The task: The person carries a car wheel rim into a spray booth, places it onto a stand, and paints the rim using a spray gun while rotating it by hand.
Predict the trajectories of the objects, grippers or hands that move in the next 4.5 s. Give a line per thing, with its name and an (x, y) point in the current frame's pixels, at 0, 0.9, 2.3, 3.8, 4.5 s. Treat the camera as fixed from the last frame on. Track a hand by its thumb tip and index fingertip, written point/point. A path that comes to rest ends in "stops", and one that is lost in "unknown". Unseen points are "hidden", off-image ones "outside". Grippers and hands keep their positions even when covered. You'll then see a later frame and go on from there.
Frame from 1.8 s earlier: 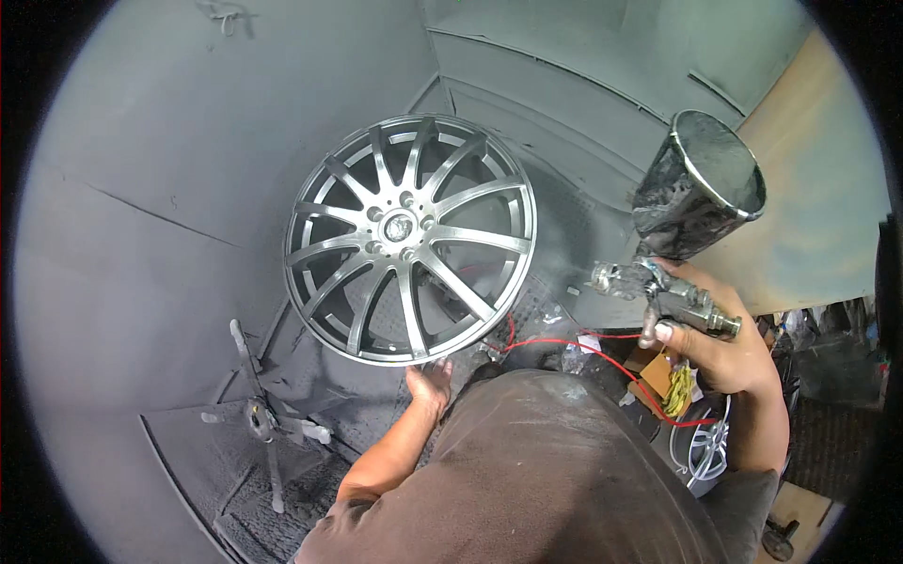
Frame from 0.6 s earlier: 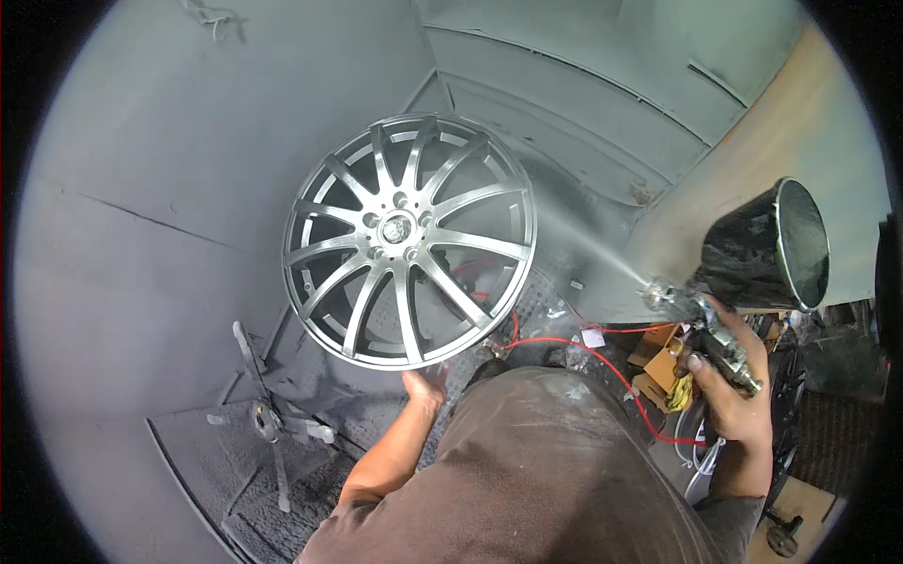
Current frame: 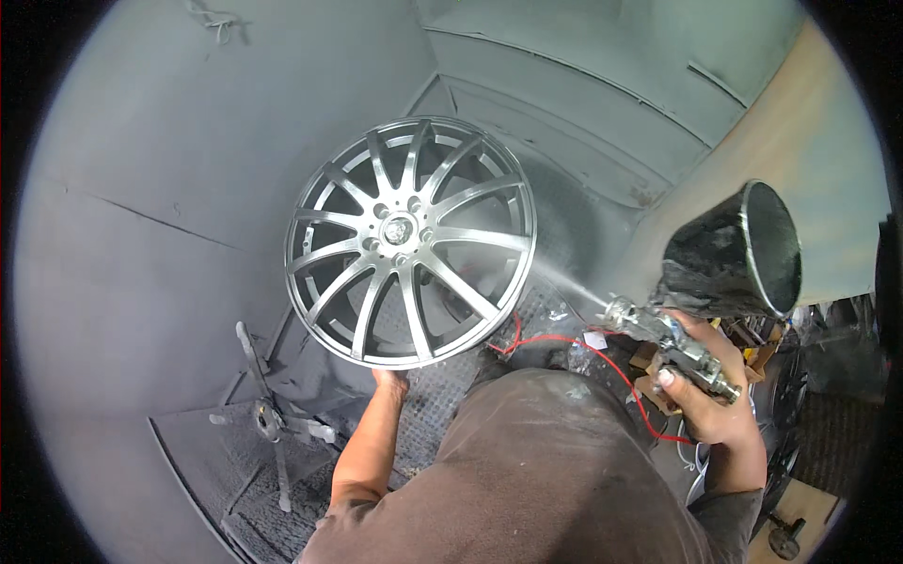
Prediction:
silver multi-spoke wheel rim: (401, 234) (369, 257) (331, 295) (299, 333) (278, 345)
paint spray gun with cup: (674, 327) (658, 390) (585, 474) (498, 548) outside
left hand: (371, 344)/(388, 337) (383, 370)/(402, 361) (353, 383)/(372, 374) (319, 396)/(339, 389) (322, 410)/(337, 401)
right hand: (663, 383)/(664, 326) (631, 447)/(655, 385) (555, 524)/(588, 472) outside/(504, 541) outside

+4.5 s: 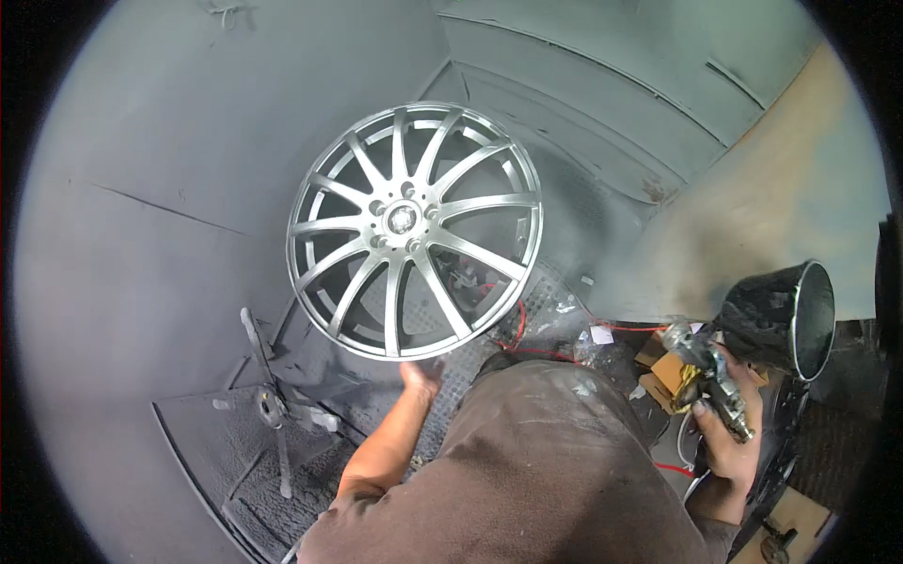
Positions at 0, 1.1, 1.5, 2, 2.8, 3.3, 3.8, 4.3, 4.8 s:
silver multi-spoke wheel rim: (405, 221) (361, 253) (361, 253) (361, 253) (361, 253) (362, 248) stops
paint spray gun with cup: (713, 352) (536, 372) (519, 390) (481, 398) (450, 414) (468, 427) (488, 429) (513, 410) (515, 406)
left hand: (405, 342)/(419, 336) (579, 431)/(570, 422) (567, 431)/(574, 397) (456, 413)/(477, 411) (412, 368)/(415, 361) (392, 354)/(395, 344) (412, 361)/(415, 352) (388, 353)/(389, 344) (420, 367)/(423, 358)
right hand: (694, 408)/(708, 351) (549, 425)/(527, 379) (529, 436)/(511, 386) (474, 447)/(487, 394) (448, 472)/(458, 413) (460, 477)/(471, 426) (477, 486)/(491, 433) (501, 466)/(514, 411) (507, 465)/(526, 410)

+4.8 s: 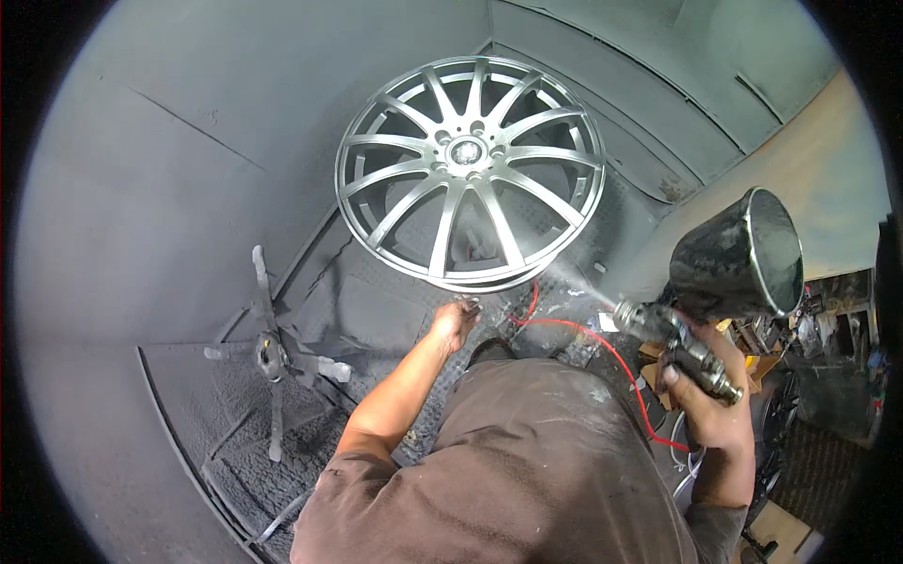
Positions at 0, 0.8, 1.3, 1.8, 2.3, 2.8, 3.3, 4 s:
silver multi-spoke wheel rim: (467, 157) (473, 163) (484, 170) (504, 178) (503, 174) (509, 172) (512, 177) (521, 165)
paint spray gun with cup: (674, 321) (655, 393) (666, 416) (680, 412) (694, 401) (702, 396) (708, 403) (698, 404)
left hand: (465, 306)/(468, 297) (458, 298)/(459, 290) (438, 301)/(441, 289) (506, 331)/(509, 321) (452, 306)/(453, 295) (502, 325)/(504, 314) (456, 309)/(457, 300) (497, 317)/(501, 310)
right hand: (670, 376)/(676, 328) (652, 439)/(652, 387) (665, 457)/(666, 405) (674, 454)/(677, 410) (679, 449)/(687, 404) (691, 440)/(695, 398) (695, 447)/(702, 404) (692, 450)/(694, 407)

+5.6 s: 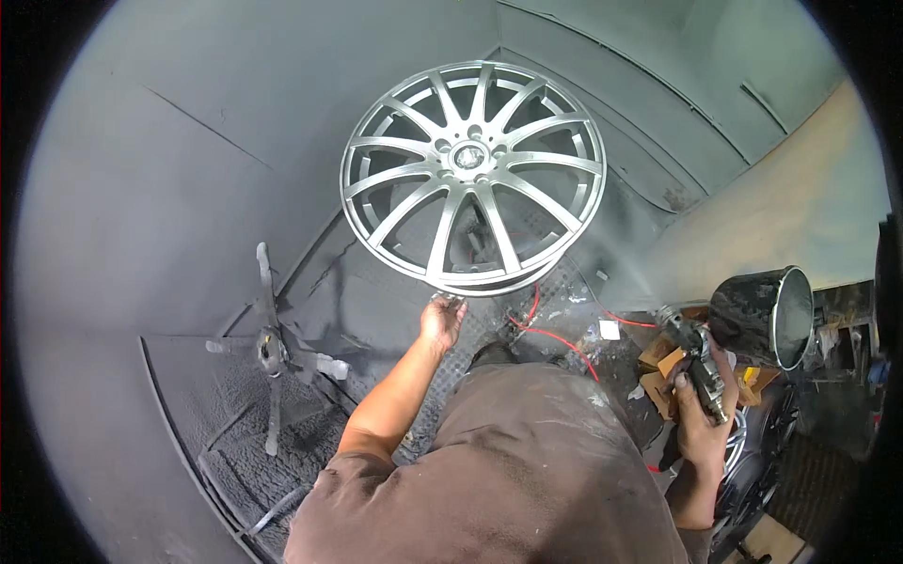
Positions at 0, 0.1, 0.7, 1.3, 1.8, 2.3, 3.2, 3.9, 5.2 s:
silver multi-spoke wheel rim: (471, 162) (468, 163) (473, 163) (473, 163) (473, 163) (468, 156) (457, 145) (436, 115) (407, 58)
paint spray gun with cup: (704, 343) (667, 365) (715, 331) (636, 370) (642, 351) (597, 83) (483, 27) (428, 29) outside
left hand: (448, 299)/(450, 290) (456, 304)/(459, 294) (520, 402)/(523, 390) (519, 381)/(504, 371) (525, 401)/(524, 384) (419, 293)/(431, 300) (399, 255)/(412, 258) (403, 267)/(418, 276) (387, 243)/(401, 251)
right hand: (675, 387)/(695, 344) (656, 412)/(665, 365) (694, 353)/(708, 324) (627, 395)/(626, 370) (635, 385)/(625, 346) (602, 118)/(599, 85) (474, 34)/(482, 36) (422, 31)/(433, 32) outside

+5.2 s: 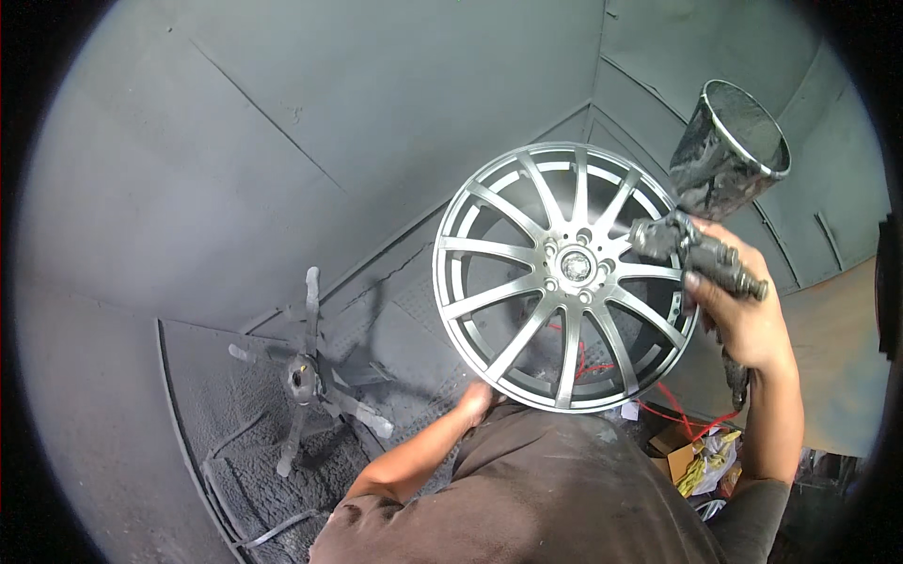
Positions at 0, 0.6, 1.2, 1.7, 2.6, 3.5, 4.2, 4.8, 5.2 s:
silver multi-spoke wheel rim: (574, 266) (551, 226) (512, 188) (505, 185) (426, 155) (429, 159) (387, 140) (384, 137) (349, 126)
paint spray gun with cup: (691, 237) (673, 135) (600, 106) (544, 110) (386, 36) outside outside (263, 15) outside
left hand: (493, 374)/(504, 372) (464, 328)/(469, 328) (469, 345)/(478, 343) (425, 299)/(437, 302) (420, 321)/(432, 326) (387, 295)/(398, 296) (400, 318)/(411, 315) (359, 279)/(370, 278) (355, 287)/(370, 284)
right hand: (689, 288)/(682, 236) (670, 172)/(661, 135) (606, 156)/(587, 106) (552, 166)/(534, 112) (376, 80)/(386, 42) (359, 33)/(388, 13) (350, 33)/(359, 9) (237, 54)/(270, 25) (252, 22)/outside

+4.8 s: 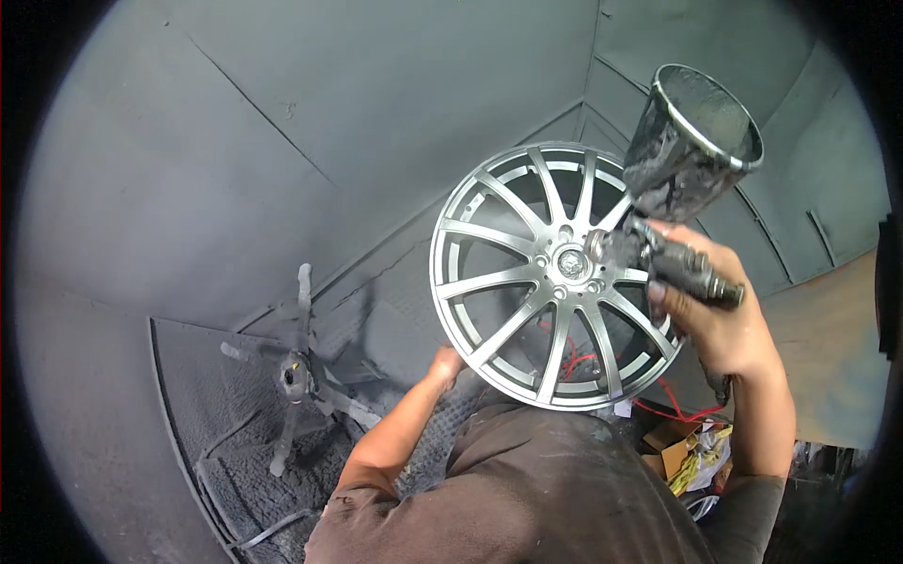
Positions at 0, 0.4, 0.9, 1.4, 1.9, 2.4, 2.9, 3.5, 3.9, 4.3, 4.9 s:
silver multi-spoke wheel rim: (570, 265) (560, 258) (544, 242) (522, 229) (518, 225) (516, 227) (512, 212) (496, 201) (472, 182) (463, 179) (469, 168)
paint spray gun with cup: (655, 245) (652, 209) (603, 159) (463, 183) (524, 66) (508, 117) (480, 77) (491, 3) (679, 30) (616, 114) (449, 98)
left hand: (471, 346)/(476, 344) (474, 356)/(483, 352) (480, 367)/(484, 364) (457, 348)/(464, 345) (436, 346)/(445, 344) (401, 284)/(411, 282) (405, 297)/(414, 301) (376, 200)/(387, 204) (371, 203)/(381, 208) (424, 278)/(433, 282) (459, 300)/(465, 295)
right hand: (654, 297)/(643, 244) (648, 248)/(641, 200) (594, 203)/(586, 160) (458, 246)/(457, 187) (515, 103)/(519, 64) (495, 165)/(509, 119) (463, 122)/(485, 81) (474, 33)/(490, 8) (660, 66)/(666, 39) (610, 138)/(617, 111) (445, 115)/(447, 103)

